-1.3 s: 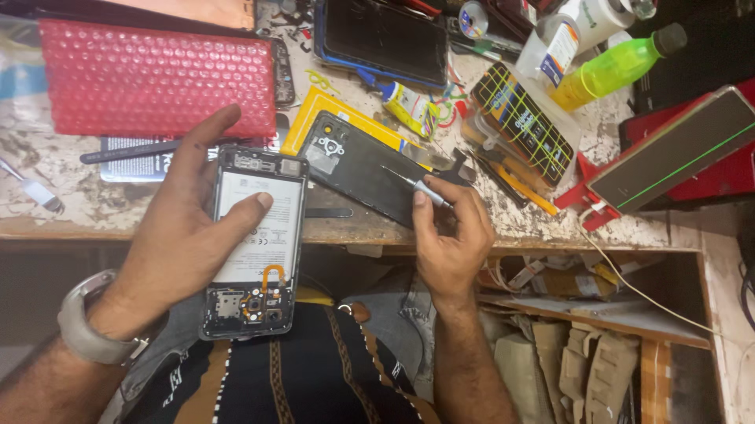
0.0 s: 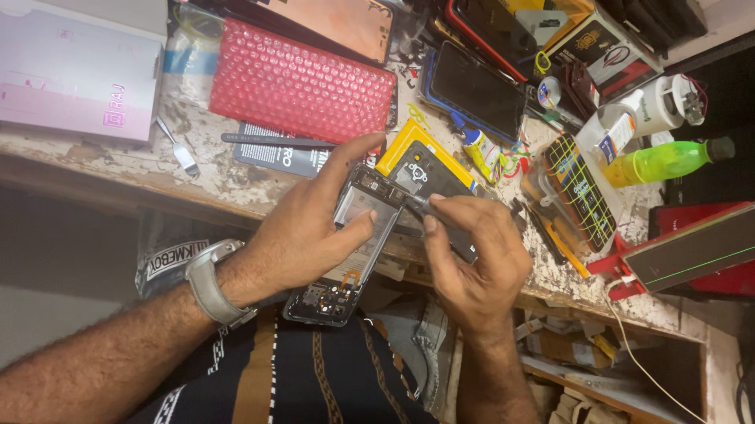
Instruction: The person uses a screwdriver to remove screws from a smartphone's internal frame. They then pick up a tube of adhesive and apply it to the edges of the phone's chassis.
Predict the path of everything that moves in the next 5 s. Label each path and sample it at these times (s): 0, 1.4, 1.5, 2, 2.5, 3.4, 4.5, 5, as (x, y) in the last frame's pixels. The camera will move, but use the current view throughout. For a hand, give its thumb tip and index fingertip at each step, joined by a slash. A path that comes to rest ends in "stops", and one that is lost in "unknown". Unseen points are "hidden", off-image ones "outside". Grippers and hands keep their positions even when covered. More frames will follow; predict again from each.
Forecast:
silver precision screwdriver: (422, 207) (423, 195) (420, 195) (419, 192) (405, 188) (445, 239) hidden hidden
dark phone back cover: (432, 183) (432, 183) (432, 183) (432, 183) (432, 183) (432, 183) (432, 202) (481, 172)
left hand: (369, 217)/(372, 132) (364, 219)/(372, 133) (363, 217)/(371, 129) (364, 217)/(368, 133) (363, 220)/(366, 134) (369, 213)/(372, 137) (345, 197)/(337, 124) (345, 201)/(339, 126)
right hand: (430, 217)/(440, 201) (430, 198)/(460, 208) (416, 214)/(437, 195) (423, 195)/(450, 201) (406, 191)/(422, 162) (447, 254)/(460, 245) (448, 254)/(479, 209) (509, 210)/(513, 192)

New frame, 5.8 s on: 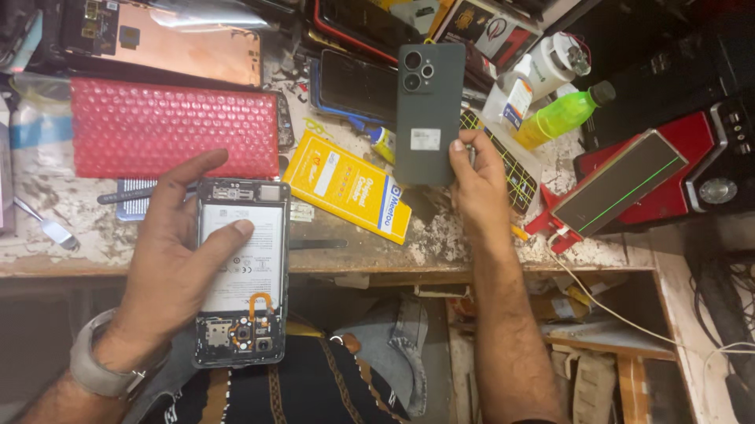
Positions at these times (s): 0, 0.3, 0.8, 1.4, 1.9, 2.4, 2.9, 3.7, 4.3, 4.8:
opened smartphone with exposed battery: (242, 271) (250, 270) (250, 266) (243, 268) (246, 272) (245, 269) (246, 266) (253, 267) (266, 273) (259, 281)
silver precision screwdriver: (470, 152) (469, 151) (466, 193) (463, 244) (452, 241) (446, 249) (496, 240) (475, 251) (382, 216) (349, 213)
dark phone back cover: (428, 114) (421, 114) (337, 150) stops
left hand: (246, 229)/(223, 155) (252, 231)/(229, 161) (255, 227)/(228, 154) (244, 231)/(218, 158) (249, 232)/(224, 161) (248, 231)/(224, 160) (251, 230)/(224, 159) (261, 228)/(226, 145) (282, 227)/(260, 156) (267, 214)/(277, 195)
right hand: (455, 142)/(448, 141) (441, 143)/(444, 135) (363, 194)/(370, 177) (444, 236)/(447, 225) (441, 236)/(447, 230) (435, 242)/(439, 240) (480, 236)/(466, 241) (466, 254)/(493, 239) (381, 226)/(413, 206) (348, 223)/(378, 200)

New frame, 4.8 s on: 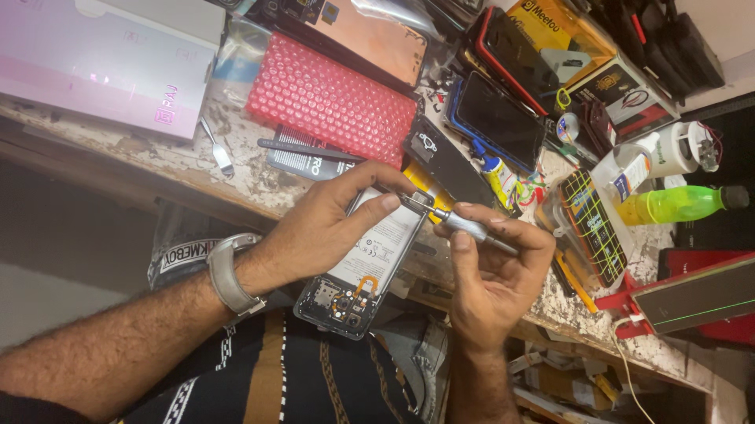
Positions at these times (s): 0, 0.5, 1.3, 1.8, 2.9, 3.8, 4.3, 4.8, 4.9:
silver precision screwdriver: (467, 227) (468, 231) (466, 234) (474, 228) (429, 193) (426, 195) hidden hidden hidden
left hand: (398, 202)/(407, 188) (399, 200)/(403, 197) (400, 204)/(404, 202) (392, 220)/(406, 151) (385, 232)/(396, 143) (383, 230)/(396, 144) (387, 232)/(399, 140) stops
right hand: (461, 236)/(502, 226) (461, 239)/(500, 230) (459, 242)/(496, 234) (468, 237)/(506, 230) (436, 200)/(456, 192) (430, 198)/(446, 187) (420, 208)/(422, 182) (424, 203)/(420, 181) (423, 201)/(422, 180)

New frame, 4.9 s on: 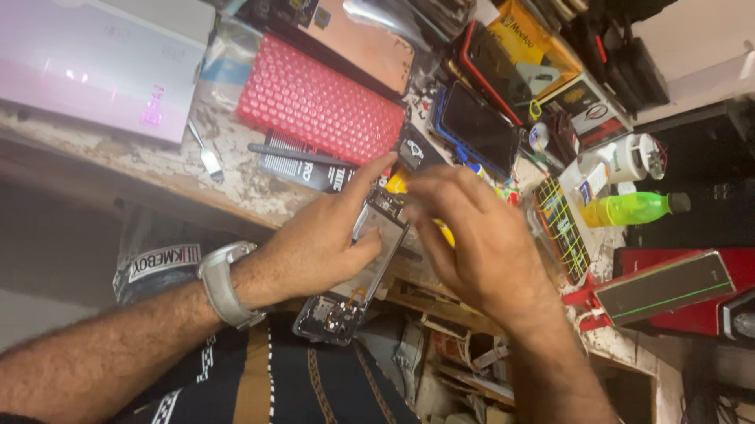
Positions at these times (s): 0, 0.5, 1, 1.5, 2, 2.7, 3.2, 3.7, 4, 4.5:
opened smartphone with exposed battery: (355, 266) (355, 268) (350, 259) (362, 257) (374, 221) (395, 161) (394, 255) (392, 286) (388, 291) (362, 316)
silver precision screwdriver: hidden hidden (511, 244) (513, 281) (517, 277) (509, 284) (519, 286) (519, 286) (519, 286) hidden
left hand: (378, 235)/(387, 143) (374, 237)/(385, 148) (361, 231)/(363, 150) (383, 226)/(387, 153) (432, 164)/(505, 168) (400, 133)/(408, 121) (420, 228)/(433, 140) (425, 268)/(447, 178) (424, 271)/(450, 180) (415, 273)/(448, 186)
right hand: (415, 207)/(415, 187) (418, 226)/(426, 202) (497, 247)/(509, 232) (506, 282)/(516, 277) (509, 278)/(521, 275) (499, 283)/(511, 281) (530, 273)/(547, 270) (457, 244)/(487, 237) (446, 239)/(477, 234) (439, 241)/(460, 233)

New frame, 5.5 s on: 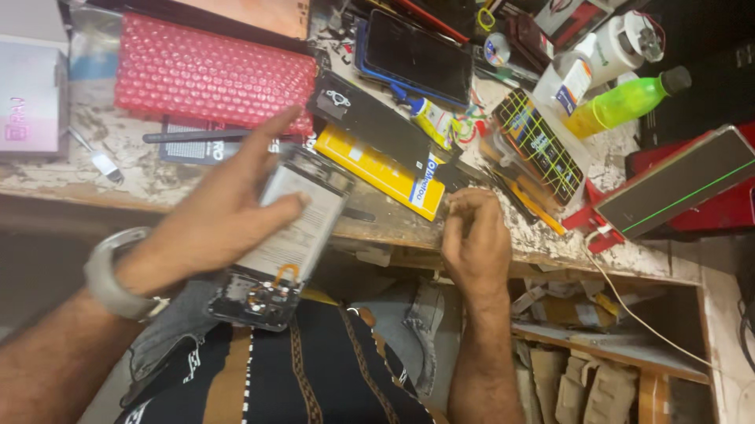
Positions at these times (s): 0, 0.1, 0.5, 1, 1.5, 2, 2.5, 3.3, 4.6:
opened smartphone with exposed battery: (283, 239) (272, 229) (253, 225) (247, 233) (245, 239) (243, 238) (243, 238) (249, 238) (242, 240)
silver precision screwdriver: hidden hidden (489, 205) (490, 197) (491, 201) (507, 220) (476, 196) (427, 157) (444, 149)
dark phone back cover: (370, 121) (370, 121) (370, 121) (370, 121) (370, 121) (370, 121) (370, 121) (367, 134) (353, 129)
left hand: (306, 199)/(295, 103) (291, 191)/(275, 99) (258, 187)/(241, 93) (252, 196)/(233, 106) (251, 199)/(237, 111) stops
right hand: (459, 212)/(463, 205) (464, 212)/(468, 203) (479, 211)/(489, 198) (486, 207)/(498, 193) (486, 216)/(498, 192) (472, 214)/(485, 186) (454, 187)/(465, 164) (408, 158)/(406, 133) (435, 159)/(452, 139)

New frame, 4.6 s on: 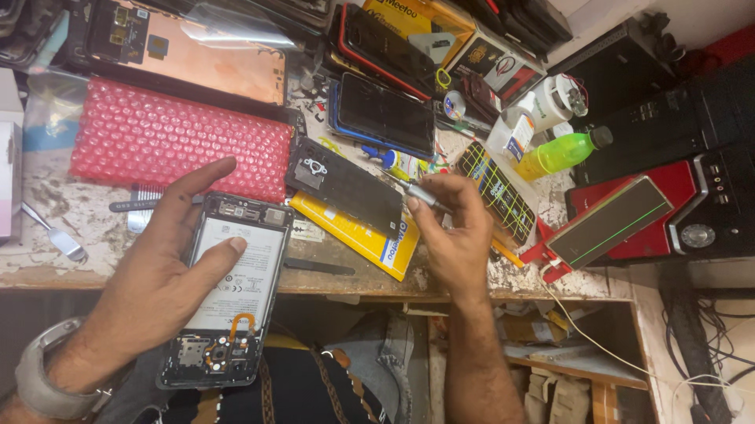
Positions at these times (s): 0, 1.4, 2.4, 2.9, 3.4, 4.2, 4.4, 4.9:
silver precision screwdriver: (422, 196) (327, 232) (313, 232) (312, 231) (315, 220) (287, 209) (281, 209) (270, 211)
left hand: (240, 245)/(229, 164) (253, 227)/(261, 217) (251, 225)/(263, 217) (252, 223)/(262, 217) (254, 239)/(246, 153) (255, 257)/(241, 157) stops
right hand: (413, 201)/(428, 183) (326, 239)/(332, 225) (318, 240)/(320, 231) (317, 242)/(316, 232) (328, 231)/(327, 219) (307, 225)/(292, 208) (300, 227)/(284, 209) (264, 217)/(244, 188)

